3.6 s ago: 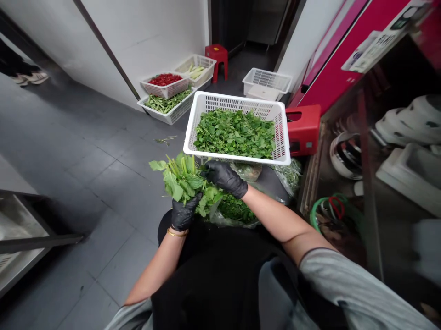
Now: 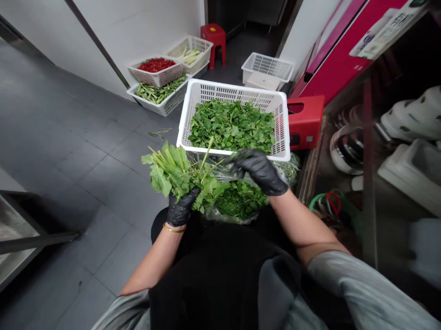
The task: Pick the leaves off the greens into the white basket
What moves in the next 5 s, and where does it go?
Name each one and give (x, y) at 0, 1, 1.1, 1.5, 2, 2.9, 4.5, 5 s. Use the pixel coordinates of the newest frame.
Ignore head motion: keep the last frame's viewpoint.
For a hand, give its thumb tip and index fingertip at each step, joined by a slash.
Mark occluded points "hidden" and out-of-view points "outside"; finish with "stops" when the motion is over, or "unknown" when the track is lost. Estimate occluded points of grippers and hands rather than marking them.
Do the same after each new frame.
bunch of leafy greens: (176, 175) (167, 180) (158, 178) (148, 178) (152, 180) (167, 176) stops
left hand: (198, 190)/(189, 184) (181, 184)/(180, 182) (172, 180)/(172, 179) (166, 182)/(160, 181) (169, 186)/(164, 180) (183, 186)/(175, 180) (187, 189)/(185, 186) (183, 186)/(182, 185)
right hand: (233, 157)/(232, 160) (200, 189)/(203, 194) (199, 172)/(199, 178) (227, 130)/(231, 126) (180, 160)/(186, 165) (185, 176)/(186, 177) (190, 208)/(201, 207) (192, 205)/(194, 204)

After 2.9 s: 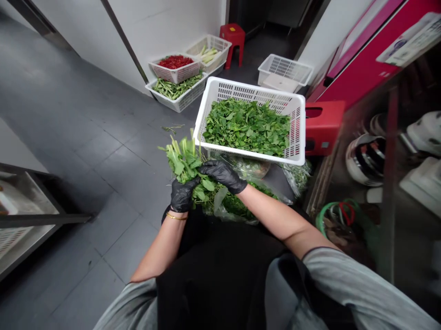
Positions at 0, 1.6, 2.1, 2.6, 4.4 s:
bunch of leafy greens: (186, 166) (189, 169) (186, 169) (194, 169) (196, 177)
left hand: (200, 177)/(192, 171) (205, 180)/(202, 178) (201, 177)/(199, 176) (210, 181)/(204, 176) (199, 175)/(205, 176)
right hand: (204, 168)/(204, 169) (206, 199)/(215, 200) (208, 196)/(209, 196) (205, 173)/(208, 175) (212, 186)/(209, 183)

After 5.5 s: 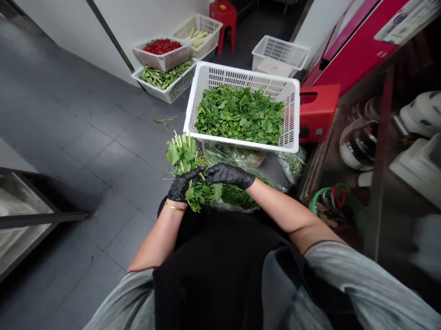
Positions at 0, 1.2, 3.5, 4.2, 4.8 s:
bunch of leafy greens: (185, 162) (179, 162) (177, 157) (188, 159) (197, 161)
right hand: (206, 184)/(205, 183) (195, 174)/(200, 177) (188, 169)/(193, 169) (232, 125)/(240, 127) (205, 160)/(209, 161)

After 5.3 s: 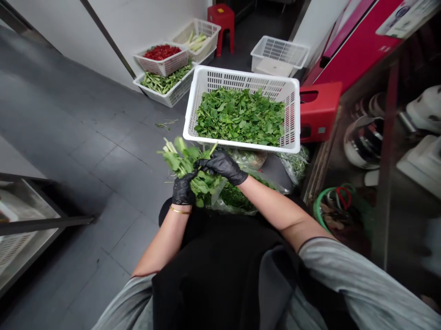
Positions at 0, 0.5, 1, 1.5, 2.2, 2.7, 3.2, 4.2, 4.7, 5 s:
bunch of leafy greens: (186, 165) (181, 160) (191, 147) (191, 139) (200, 134) (209, 139) (204, 147) (198, 155) (184, 144) (189, 149)
right hand: (197, 163)/(205, 166) (228, 135)/(224, 145) (229, 142)/(231, 145) (229, 135)/(231, 133) (239, 121)/(238, 124) (215, 156)/(216, 156) (214, 150)/(216, 154) (208, 164)/(206, 165) (210, 151)/(211, 156) (254, 102)/(255, 101)

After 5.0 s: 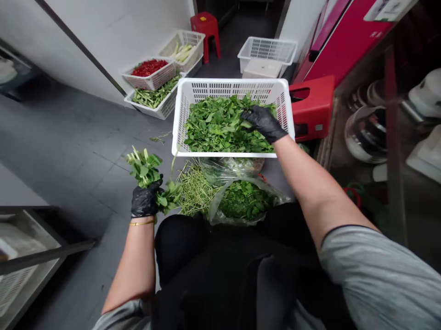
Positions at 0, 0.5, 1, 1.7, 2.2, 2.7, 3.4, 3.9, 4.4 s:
bunch of leafy greens: (172, 175) (182, 181) (188, 187) (179, 183) (167, 186) (173, 189) (149, 191) (157, 189) hidden
right hand: (240, 114)/(241, 112) (192, 196)/(187, 187) (210, 160)/(220, 162) (214, 160)/(218, 159) (206, 178)/(208, 178) (198, 198)/(201, 195) (231, 132)/(227, 149) (195, 187)/(194, 184) (187, 168)/(194, 173)

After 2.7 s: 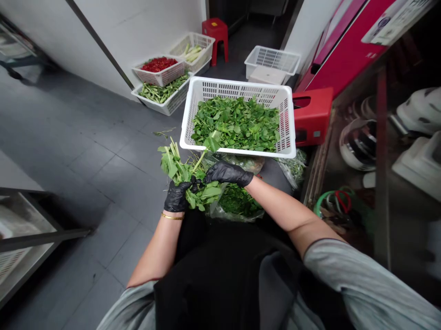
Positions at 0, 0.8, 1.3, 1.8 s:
bunch of leafy greens: (183, 174) (160, 175) (168, 173) hidden
left hand: (197, 179)/(190, 176) (173, 171)/(169, 175) (181, 172)/(177, 170) unknown
right hand: (207, 183)/(208, 182) (243, 124)/(237, 140) (201, 177)/(200, 175) (199, 155)/(204, 161)

